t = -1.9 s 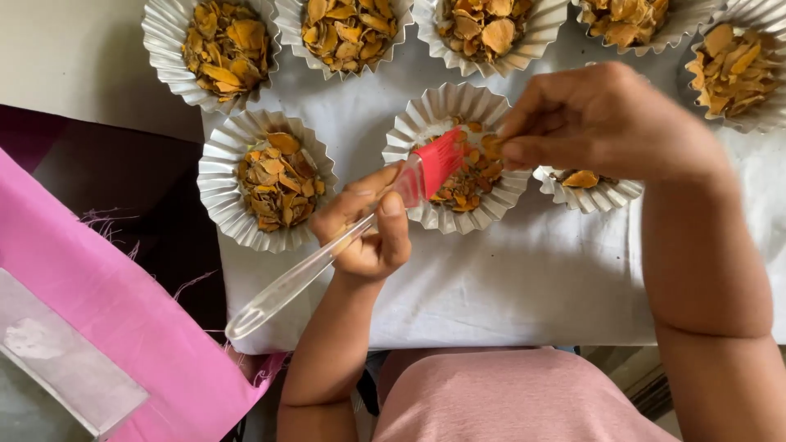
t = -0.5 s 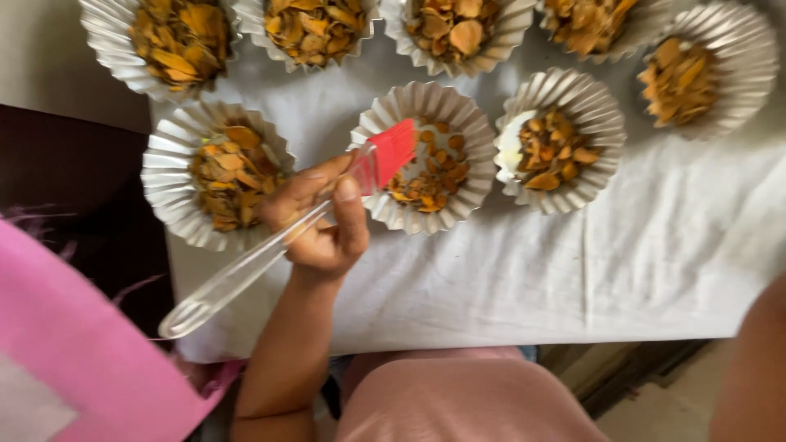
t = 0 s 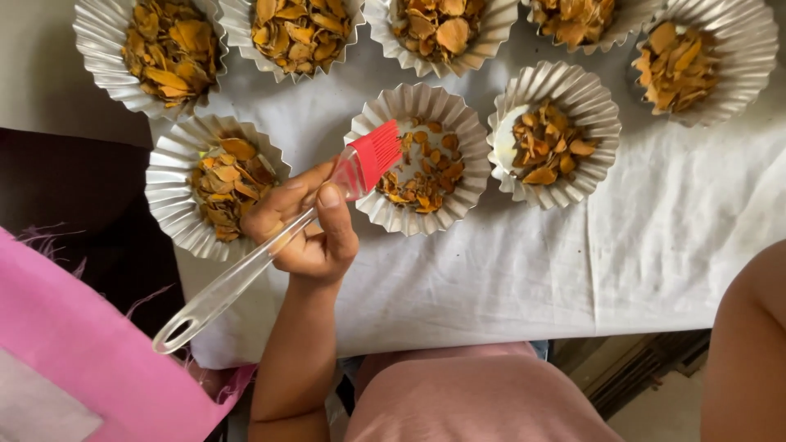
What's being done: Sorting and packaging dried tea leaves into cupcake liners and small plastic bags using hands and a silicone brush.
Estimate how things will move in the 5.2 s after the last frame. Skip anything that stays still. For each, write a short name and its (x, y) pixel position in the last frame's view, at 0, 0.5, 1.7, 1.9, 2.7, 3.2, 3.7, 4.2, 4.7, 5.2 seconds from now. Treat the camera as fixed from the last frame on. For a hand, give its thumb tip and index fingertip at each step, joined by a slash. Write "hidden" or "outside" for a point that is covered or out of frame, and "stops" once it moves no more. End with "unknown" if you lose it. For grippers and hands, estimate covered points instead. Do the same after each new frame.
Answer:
red silicone brush with clear handle: (297, 226) (283, 224) (292, 243) (298, 234) (282, 234) (266, 237) (286, 243) (317, 230) (360, 215) (362, 201)
left hand: (328, 188)/(298, 182) (315, 182)/(286, 177) (318, 229)/(282, 215) (333, 207)/(303, 197) (314, 199)/(282, 197) (295, 197)/(267, 195) (320, 218)/(290, 206) (360, 206)/(362, 198) (403, 204)/(391, 182) (395, 196)/(383, 187)

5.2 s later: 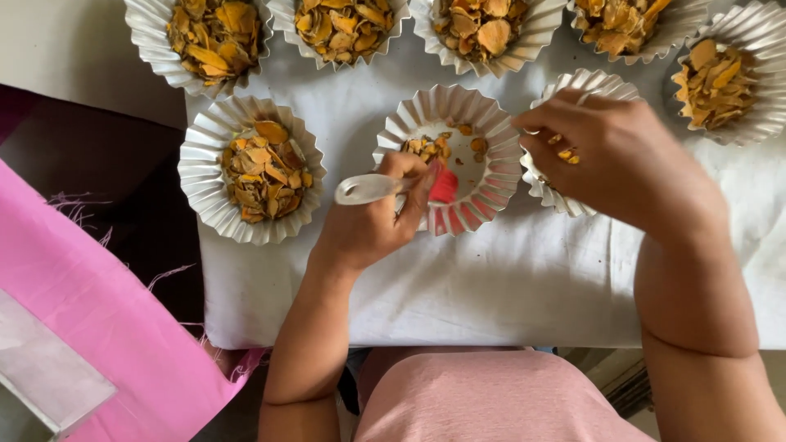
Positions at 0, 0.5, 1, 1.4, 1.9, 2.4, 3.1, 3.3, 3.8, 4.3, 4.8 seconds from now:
red silicone brush with clear handle: (400, 187) (298, 188) (310, 188) (335, 213) (344, 217) (411, 188) (298, 197) (299, 198) (315, 194) (334, 199) (308, 203)
left hand: (434, 184)/(421, 175) (342, 153)/(329, 149) (352, 152)/(338, 150) (373, 185)/(352, 175) (388, 197)/(378, 187) (449, 184)/(435, 169) (340, 159)/(322, 158) (338, 159)/(323, 159) (351, 162)/(335, 160) (369, 180)/(349, 173) (350, 177)/(326, 172)
right hand: (530, 138)/(517, 124) (444, 173)/(442, 159) (436, 155)/(436, 158) (470, 152)/(464, 140) (490, 139)/(479, 130) (607, 135)/(602, 130) (420, 183)/(425, 139) (410, 177)/(423, 162) (441, 165)/(437, 159) (476, 144)/(470, 128) (513, 143)/(505, 124)

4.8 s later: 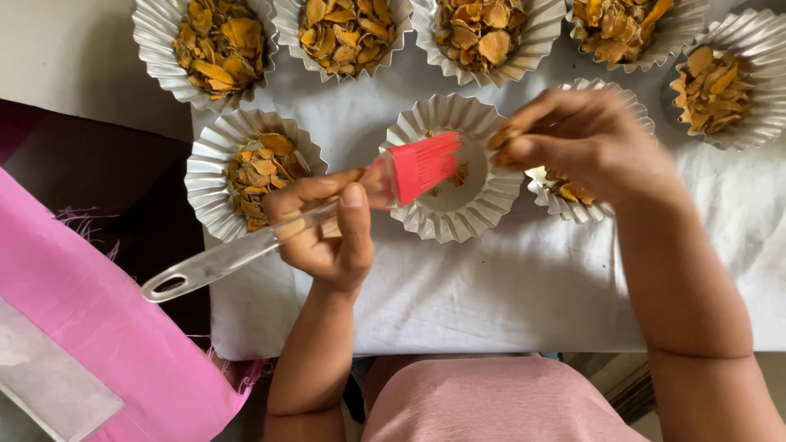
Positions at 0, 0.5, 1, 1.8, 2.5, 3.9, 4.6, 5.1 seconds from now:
red silicone brush with clear handle: (317, 215) (415, 198) (384, 181) (291, 194) (298, 194) (370, 186) (306, 207) (284, 213)
left hand: (358, 189)/(334, 184) (447, 189)/(434, 178) (415, 178)/(402, 178) (338, 160)/(320, 161) (340, 164)/(321, 164) (409, 170)/(397, 165) (356, 175)/(343, 168) (317, 173)/(299, 177)
right hand: (517, 152)/(509, 134) (597, 138)/(598, 118) (519, 169)/(508, 150) (407, 172)/(427, 164) (435, 170)/(431, 170) (612, 145)/(608, 141) (501, 164)/(501, 145) (406, 178)/(408, 168)

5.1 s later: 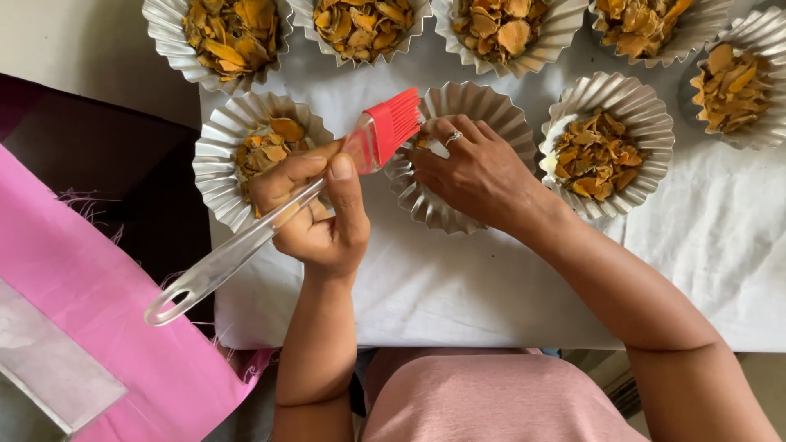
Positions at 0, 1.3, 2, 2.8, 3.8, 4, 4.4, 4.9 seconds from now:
red silicone brush with clear handle: (300, 200) (306, 197) (343, 212) (365, 186) (313, 192) (316, 193) (320, 192) (334, 199)
left hand: (333, 159)/(316, 163) (345, 157)/(327, 159) (394, 194)/(371, 184) (408, 166)/(390, 154) (360, 152)/(344, 155) (361, 153)/(344, 155) (365, 154)/(348, 154) (382, 167)/(359, 160)
right hand: (416, 169)/(418, 159) (442, 155)/(448, 162) (497, 143)/(486, 134) (639, 127)/(634, 116) (439, 158)/(452, 150) (444, 156)/(452, 151) (447, 149)/(458, 150) (530, 120)/(528, 120)

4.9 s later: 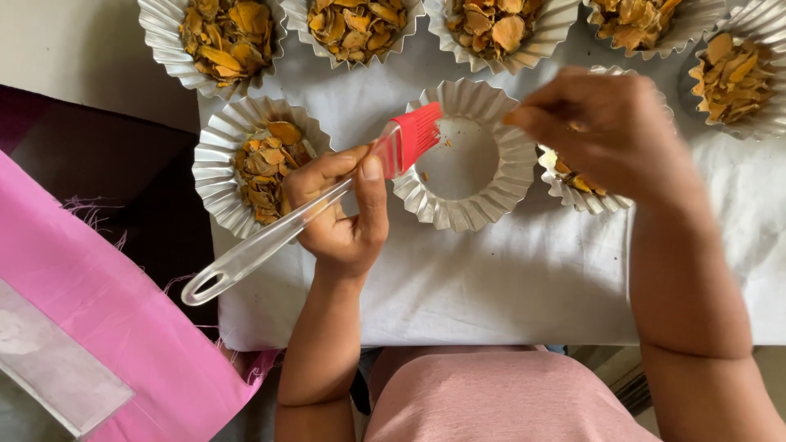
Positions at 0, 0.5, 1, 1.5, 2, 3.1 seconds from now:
red silicone brush with clear handle: (327, 199) (334, 196) (338, 196) (310, 224) (311, 243) (324, 200)
fluted metal cupcake liner: (463, 155) (463, 155) (463, 155) (437, 172) outside outside
fluted metal cupcake liner with dried leaves: (604, 141) (604, 141) (604, 141) (604, 141) (604, 141) (540, 159)
left hand: (373, 166)/(351, 160) (378, 159)/(365, 154) (376, 161)/(356, 157) (346, 183)/(324, 174) (323, 210)/(293, 221) (346, 160)/(331, 137)
right hand: (524, 115)/(522, 116) (578, 209)/(595, 174) (570, 230)/(585, 199) (472, 229)/(464, 225) (742, 275)/(735, 267) (563, 225)/(555, 212)

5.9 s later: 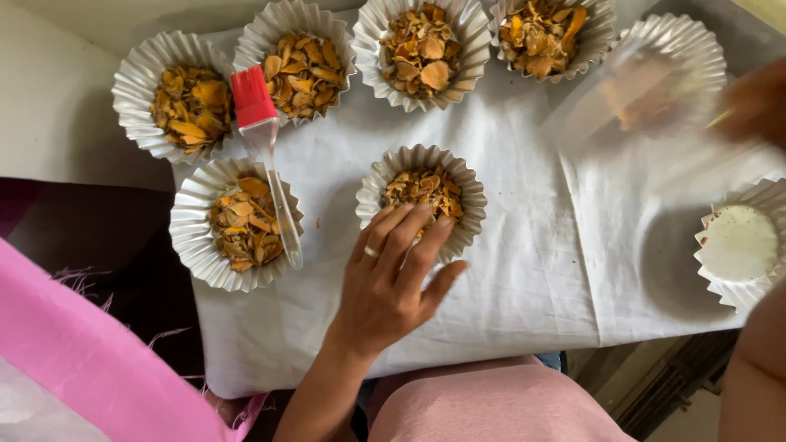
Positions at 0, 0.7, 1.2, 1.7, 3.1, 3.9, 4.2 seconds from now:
fluted metal cupcake liner with dried leaves: (421, 204) (421, 204) (421, 204) (421, 204) (415, 199) (405, 201) (405, 201)
small clear plastic bag: (632, 110) (559, 251) (501, 240) (487, 222) (482, 171) (458, 195) (459, 188)
left hand: (472, 266)/(446, 222) (469, 232)/(446, 165) (486, 257)/(500, 224) (456, 228)/(463, 207) (410, 194)/(411, 175) (434, 217)/(416, 195) (435, 217)/(421, 188)
right hand: (696, 137)/(664, 133) (552, 349)/(554, 161) (480, 256)/(511, 194) (472, 248)/(477, 178) (479, 215)/(468, 131) (443, 234)/(433, 157) (442, 231)/(439, 153)

